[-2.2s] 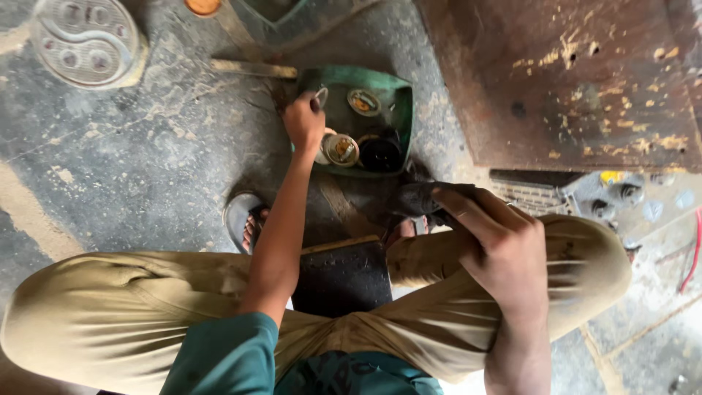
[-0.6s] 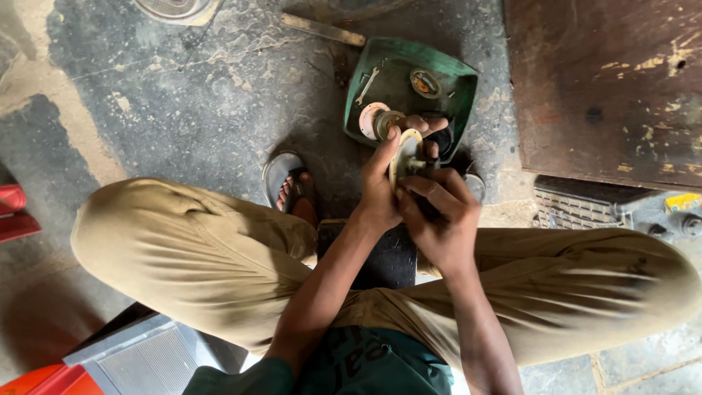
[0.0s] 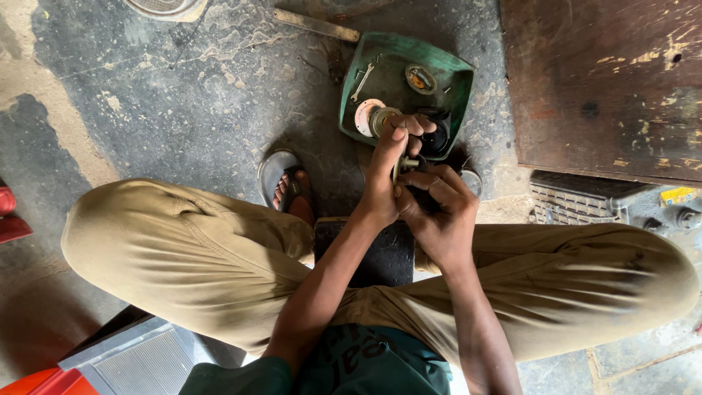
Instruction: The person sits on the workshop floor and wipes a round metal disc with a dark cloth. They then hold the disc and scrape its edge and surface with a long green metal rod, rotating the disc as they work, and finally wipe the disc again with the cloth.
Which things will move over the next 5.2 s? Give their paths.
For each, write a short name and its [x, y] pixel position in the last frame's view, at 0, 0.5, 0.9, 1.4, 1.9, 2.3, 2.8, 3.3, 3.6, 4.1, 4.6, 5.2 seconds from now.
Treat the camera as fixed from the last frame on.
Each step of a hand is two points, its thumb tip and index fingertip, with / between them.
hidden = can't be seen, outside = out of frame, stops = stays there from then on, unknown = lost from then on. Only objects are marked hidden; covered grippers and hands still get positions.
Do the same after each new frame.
round metal disc with centre stud: [401, 163] [401, 164] [400, 164] [411, 153] [406, 149] [406, 154] [413, 156] [412, 157] [415, 156] [412, 154] stops
dark cloth: [426, 197] [423, 199] [421, 196] [434, 193] [430, 190] [442, 188] [440, 193] [442, 193] [442, 191] [443, 189] [446, 181] [443, 167]
left hand: [397, 132]/[414, 133] [401, 136]/[414, 137] [400, 132]/[409, 128] [425, 162]/[417, 114] [417, 151]/[410, 120] [414, 159]/[414, 127] [418, 177]/[424, 125] [415, 181]/[423, 128] [418, 179]/[427, 124] [415, 179]/[422, 118] [414, 192]/[423, 116] [419, 185]/[424, 114]
right hand: [401, 192]/[404, 178] [405, 191]/[407, 178] [407, 189]/[411, 175] [425, 186]/[432, 177] [420, 178]/[427, 162] [416, 182]/[422, 167] [420, 174]/[429, 168] [422, 173]/[430, 159] [418, 176]/[428, 164] [422, 170]/[433, 164] [428, 165]/[436, 153] [425, 163]/[427, 144]

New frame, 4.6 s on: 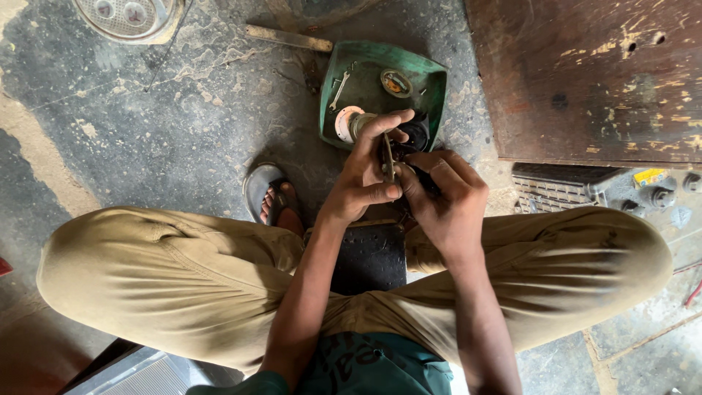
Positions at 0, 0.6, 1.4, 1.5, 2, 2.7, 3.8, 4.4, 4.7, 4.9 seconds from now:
round metal disc with centre stud: [387, 160] [387, 156] [388, 162] [388, 163] [385, 161] [363, 147] [364, 140] [356, 138] stops
dark cloth: [423, 183] [419, 169] [424, 163] [424, 164] [432, 161] [424, 164] [412, 181] [409, 177] stops
cream gasket ring: hidden hidden hidden hidden [398, 159] [362, 148] [365, 146] [356, 139] [354, 139] [362, 129]
left hand: [394, 197]/[396, 121] [398, 189]/[397, 119] [407, 193]/[401, 129] [407, 193]/[402, 131] [402, 191]/[393, 128] [337, 144]/[367, 102] [330, 123]/[370, 96] [318, 121]/[358, 95] stops
right hand: [405, 169]/[411, 156] [402, 167]/[402, 149] [402, 159]/[402, 137] [402, 161]/[402, 139] [414, 151]/[416, 141] [429, 122]/[435, 114] [396, 151]/[391, 128] [389, 146]/[384, 132] [389, 144]/[383, 130] [401, 136]/[393, 122]

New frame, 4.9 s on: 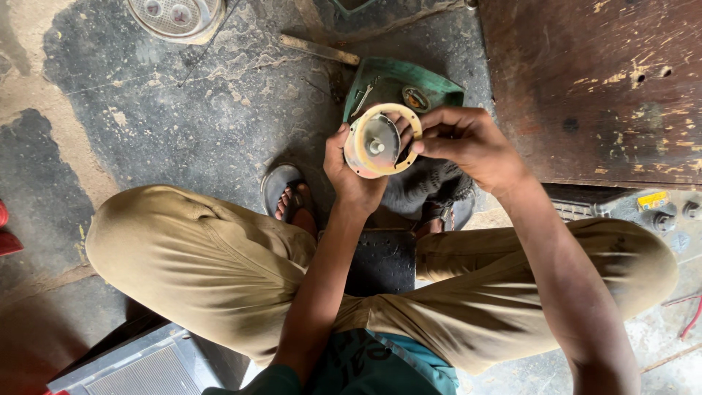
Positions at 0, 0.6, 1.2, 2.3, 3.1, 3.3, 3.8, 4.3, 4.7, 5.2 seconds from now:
round metal disc with centre stud: [374, 145] [332, 146] [348, 141] [390, 143] [392, 142] [394, 144] [392, 149] [393, 158] stops
dark cloth: [426, 187] [421, 158] [441, 175] [411, 183] [411, 183] [412, 180] [413, 184] [415, 186] stops
cream gasket ring: [386, 139] [399, 76] [379, 100] stops
cream gasket ring: hidden hidden hidden [390, 143] [392, 142] [394, 144] [393, 149] [393, 157] stops
left hand: [341, 127]/[381, 108] [295, 133]/[320, 111] [318, 122]/[345, 107] [359, 120]/[394, 113] [365, 120]/[396, 113] [372, 121]/[397, 113] [376, 122]/[397, 118] [374, 127]/[400, 129] [365, 126]/[403, 137] [378, 127]/[405, 139]
right hand: [420, 150]/[414, 136] [403, 80]/[407, 75] [431, 132]/[434, 129] [404, 126]/[404, 106] [405, 124]/[410, 112] [408, 126]/[413, 115] [417, 139]/[413, 127] [418, 133]/[407, 135] [415, 142]/[406, 138] [409, 149]/[408, 139]

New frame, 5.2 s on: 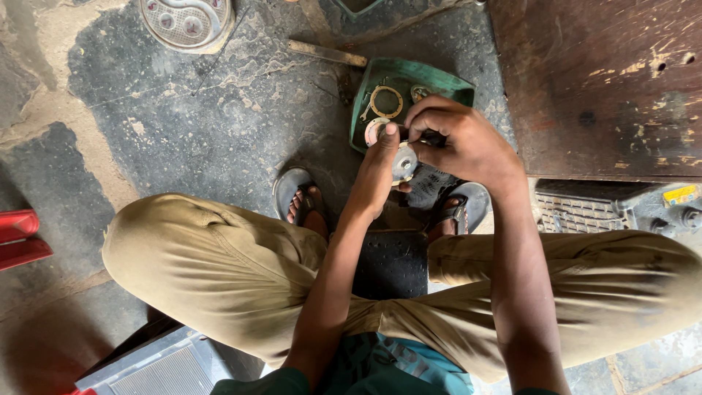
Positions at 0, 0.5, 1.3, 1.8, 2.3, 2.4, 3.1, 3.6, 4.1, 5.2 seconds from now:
round metal disc with centre stud: [403, 162] [402, 163] [402, 159] [405, 154] [404, 151] [403, 150] [400, 146] [396, 146] [395, 141] [384, 135]
dark cloth: [428, 189] [425, 191] [433, 186] [440, 177] [437, 177] [437, 175] [431, 178] stops
cream gasket ring: [403, 162] [402, 162] [402, 160] [406, 154] [405, 151] [404, 150] [402, 147] [399, 148] [396, 148] [388, 147]
left hand: [386, 128]/[413, 140] [385, 126]/[410, 141] [385, 125]/[411, 129] [388, 123]/[412, 130] [389, 125]/[413, 129] [388, 125]/[413, 129] [384, 123]/[410, 126] [377, 123]/[408, 125] [374, 123]/[402, 121] [349, 124]/[380, 110]
right hand: [418, 150]/[416, 140] [416, 156]/[412, 143] [422, 148]/[410, 142] [435, 140]/[421, 131] [440, 138]/[428, 131] [440, 137]/[430, 132] [437, 137]/[429, 130] [430, 139]/[424, 133] [429, 141]/[421, 131] [420, 145]/[417, 133]

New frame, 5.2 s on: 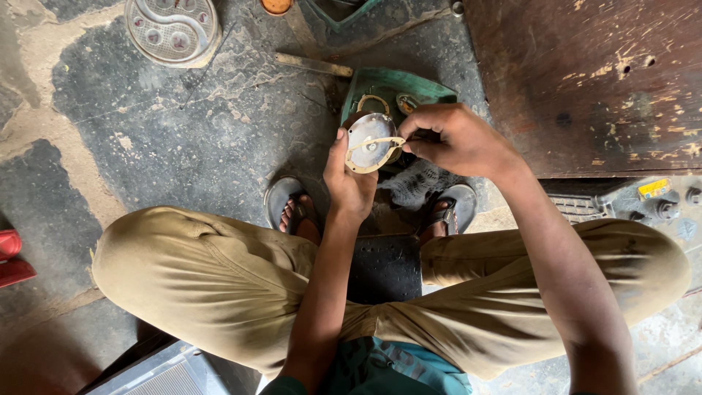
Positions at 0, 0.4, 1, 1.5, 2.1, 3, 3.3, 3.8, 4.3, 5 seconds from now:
dark cloth: [415, 184] [417, 181] [413, 192] [429, 201] [419, 208] [403, 205] [400, 206] [397, 205] [401, 207] [398, 212]
cream gasket ring: [374, 154] [372, 153] [370, 152] [369, 149] [367, 147] [368, 138] stops
left hand: [335, 133]/[365, 118] [333, 133]/[362, 118] [327, 133]/[358, 109] [327, 132]/[353, 106] [324, 130]/[353, 108] [322, 134]/[342, 102] [321, 136]/[338, 101] [315, 142]/[342, 107] [315, 139]/[345, 107] [318, 146]/[342, 109]
right hand: [405, 151]/[402, 140] [404, 154]/[396, 141] [402, 160]/[404, 145] [401, 164]/[402, 145] [396, 163]/[395, 142] [383, 175]/[371, 159] [377, 171]/[374, 164] [378, 169]/[374, 166] [379, 169]/[373, 164] [372, 178]/[368, 166]

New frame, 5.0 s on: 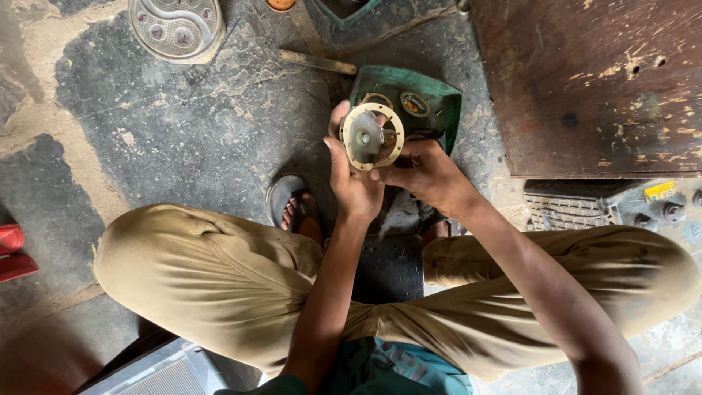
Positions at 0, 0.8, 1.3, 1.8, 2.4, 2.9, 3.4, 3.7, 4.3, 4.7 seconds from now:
round metal disc with centre stud: [365, 138] [372, 140] [374, 140] [371, 140] [367, 140] [364, 142] [366, 144] [366, 148] [348, 139] [328, 137]
dark cloth: [401, 211] [399, 213] [401, 211] [404, 209] [403, 205] [398, 210] [393, 222] [394, 220] [396, 200] [433, 189]
cream gasket ring: [373, 137] [381, 140] [385, 139] [389, 135] [386, 136] [378, 143] [379, 139] [382, 140] [394, 135] [428, 93]
left hand: [321, 144]/[346, 107] [328, 142]/[360, 106] [336, 145]/[365, 108] [336, 144]/[361, 109] [339, 142]/[363, 110] [337, 142]/[360, 110] [343, 154]/[371, 114] [349, 158]/[376, 118] [307, 157]/[334, 114] [282, 149]/[309, 111]
right hand: [375, 176]/[371, 165] [381, 172]/[377, 173] [383, 169]/[380, 171] [386, 164]/[386, 160] [379, 170]/[379, 164] [377, 158]/[401, 121] [379, 170]/[376, 172] [383, 174]/[390, 184] [395, 160]/[392, 162] [430, 127]/[432, 125]

